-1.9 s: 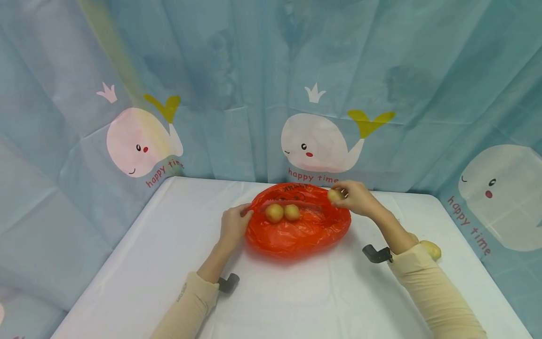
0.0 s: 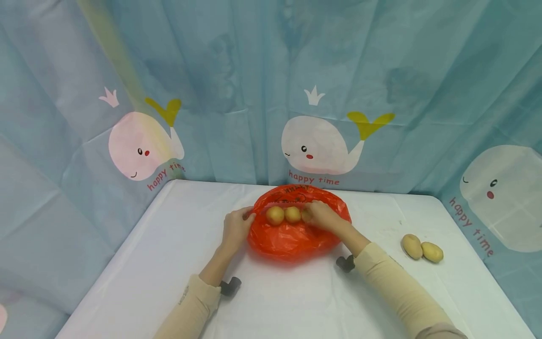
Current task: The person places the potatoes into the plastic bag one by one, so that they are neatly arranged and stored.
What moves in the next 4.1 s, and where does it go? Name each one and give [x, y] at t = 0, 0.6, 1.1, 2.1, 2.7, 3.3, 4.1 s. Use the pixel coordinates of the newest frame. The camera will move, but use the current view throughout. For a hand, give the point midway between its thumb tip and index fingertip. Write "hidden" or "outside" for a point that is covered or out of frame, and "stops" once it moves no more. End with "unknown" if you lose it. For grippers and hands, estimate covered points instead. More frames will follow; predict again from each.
right hand: [298, 218] [300, 212] [314, 207] [350, 206] [367, 213] [381, 222] [397, 233]

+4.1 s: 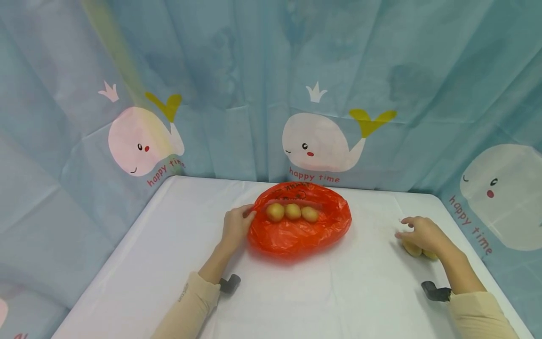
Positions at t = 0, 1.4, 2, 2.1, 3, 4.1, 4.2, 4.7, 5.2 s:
tan oval potato: [412, 246] [407, 241] [403, 237] [401, 237] [398, 235] [383, 228] [381, 226] [370, 221] [359, 210]
right hand: [397, 231] [401, 240] [397, 237] [396, 236] [390, 234] [374, 224] [372, 223] [361, 218] [350, 207]

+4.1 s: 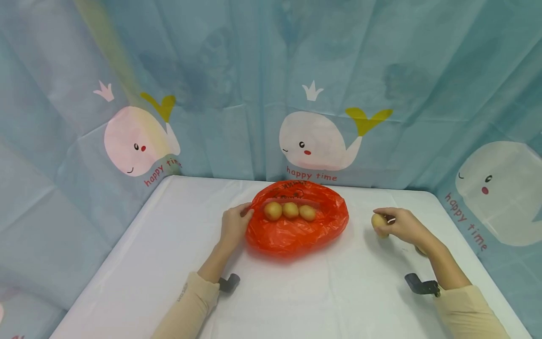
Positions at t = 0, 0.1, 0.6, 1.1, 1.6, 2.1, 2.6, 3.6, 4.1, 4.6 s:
tan oval potato: [380, 225] [378, 224] [367, 219] [356, 208] [339, 200] [331, 199] [318, 204] [290, 213] [280, 220] [278, 226]
right hand: [371, 222] [369, 220] [359, 216] [347, 205] [331, 198] [321, 199] [308, 204] [280, 214] [271, 223] [269, 228]

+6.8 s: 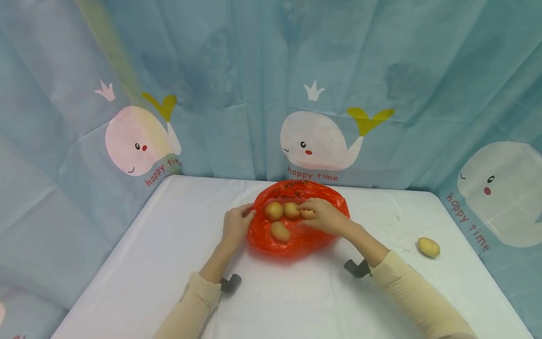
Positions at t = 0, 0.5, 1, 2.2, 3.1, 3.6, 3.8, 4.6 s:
right hand: [294, 218] [315, 209] [342, 203] [384, 216] [416, 228] [424, 237] [425, 239] [423, 244]

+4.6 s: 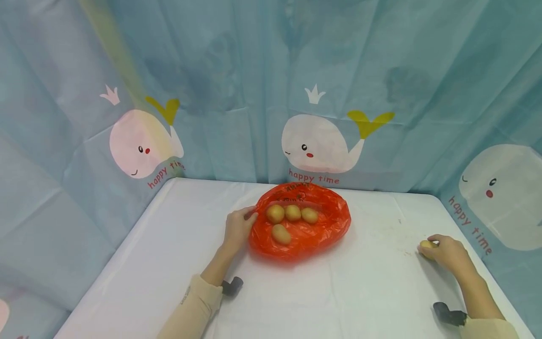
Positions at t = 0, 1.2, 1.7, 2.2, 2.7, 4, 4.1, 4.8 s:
pale yellow potato: [429, 249] [421, 237] [408, 225] [395, 217] [382, 210] [340, 202] [335, 203] [316, 210]
right hand: [425, 247] [414, 235] [399, 225] [386, 216] [372, 209] [329, 202] [325, 204] [305, 212]

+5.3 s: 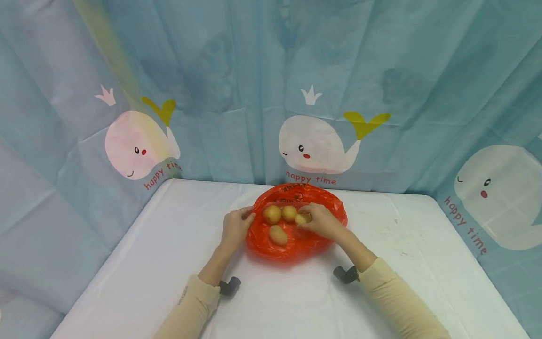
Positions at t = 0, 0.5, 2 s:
pale yellow potato: [302, 219] [299, 226] [298, 230]

